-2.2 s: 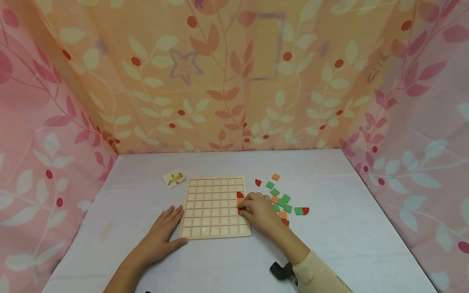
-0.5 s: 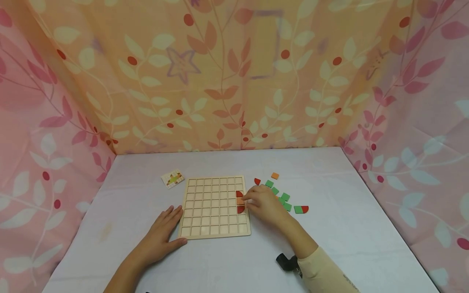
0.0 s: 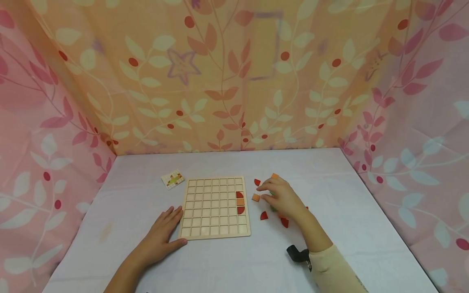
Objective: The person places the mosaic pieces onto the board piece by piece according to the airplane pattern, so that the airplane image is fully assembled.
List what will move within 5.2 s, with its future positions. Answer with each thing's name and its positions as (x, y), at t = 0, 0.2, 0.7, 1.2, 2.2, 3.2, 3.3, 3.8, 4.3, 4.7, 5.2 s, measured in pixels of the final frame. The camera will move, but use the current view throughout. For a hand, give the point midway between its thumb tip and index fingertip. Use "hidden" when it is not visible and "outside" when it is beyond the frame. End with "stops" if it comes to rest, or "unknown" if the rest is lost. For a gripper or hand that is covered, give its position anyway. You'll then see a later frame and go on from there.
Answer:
orange square tile: (274, 199) (274, 199) (274, 199) (273, 199) (270, 199) (269, 198) (269, 198) (267, 197) (260, 197) (253, 195) (240, 196)
right hand: (259, 195) (265, 193) (272, 194) (273, 199) (266, 199) (267, 200) (266, 199) (263, 198) (257, 199) (250, 197) (237, 197)

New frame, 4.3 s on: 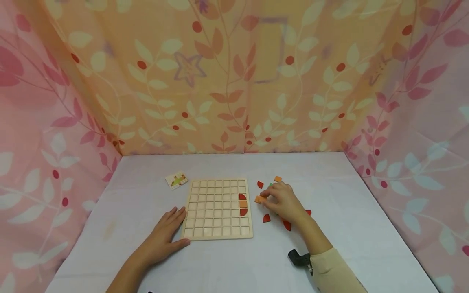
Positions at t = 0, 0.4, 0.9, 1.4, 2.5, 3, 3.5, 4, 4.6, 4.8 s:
orange square tile: (262, 199) (256, 197) (243, 197) (237, 201) stops
right hand: (260, 201) (253, 198) (240, 198) (233, 201) (231, 205) (230, 205) (230, 205) (230, 206) (235, 197) (244, 191)

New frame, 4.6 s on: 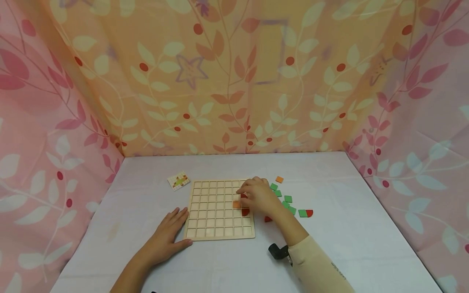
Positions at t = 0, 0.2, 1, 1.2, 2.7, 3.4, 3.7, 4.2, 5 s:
orange square tile: (279, 179) (279, 179) (279, 179) (280, 179) (276, 177) (260, 187) (250, 194) (239, 203) (237, 211)
right hand: (237, 198) (245, 192) (275, 177) (277, 178) (274, 177) (257, 189) (247, 196) (238, 206) (234, 212)

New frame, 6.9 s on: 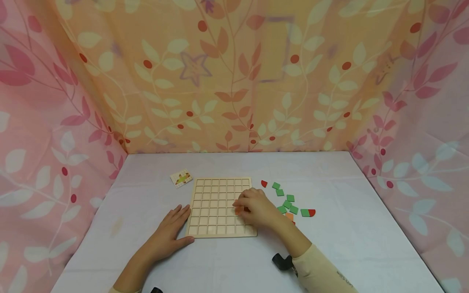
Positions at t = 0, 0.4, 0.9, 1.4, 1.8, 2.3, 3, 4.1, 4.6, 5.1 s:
green square tile: (305, 212) (305, 212) (305, 212) (305, 212) (305, 212) (305, 212) (305, 212) (302, 207) (289, 196) (271, 188)
right hand: (235, 211) (254, 201) (285, 202) (300, 206) (304, 206) (302, 212) (303, 214) (301, 209) (287, 198) (267, 191)

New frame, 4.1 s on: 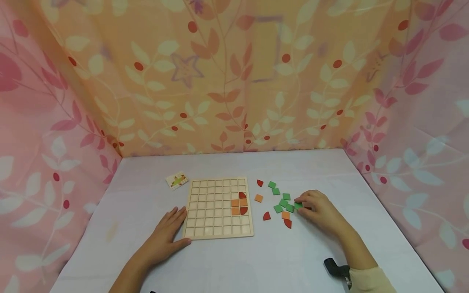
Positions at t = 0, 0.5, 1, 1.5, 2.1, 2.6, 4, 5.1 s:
green square tile: (298, 205) (285, 194) (266, 187) (247, 189) (234, 196) (228, 200) (227, 203) (227, 204)
right hand: (297, 208) (283, 197) (263, 190) (244, 191) (231, 198) (224, 201) (221, 205) (261, 195)

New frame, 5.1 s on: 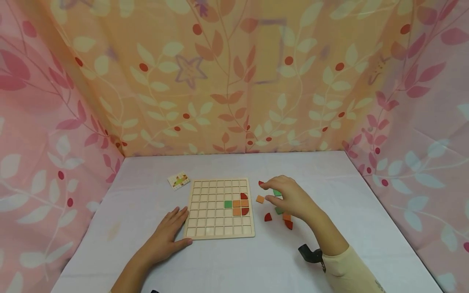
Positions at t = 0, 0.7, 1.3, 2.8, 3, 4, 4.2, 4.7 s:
green square tile: (291, 209) (291, 209) (291, 209) (290, 209) (290, 209) (290, 203) (287, 201) (272, 189)
right hand: (262, 195) (288, 201) (292, 203) (290, 211) (290, 211) (289, 205) (287, 203) (270, 192)

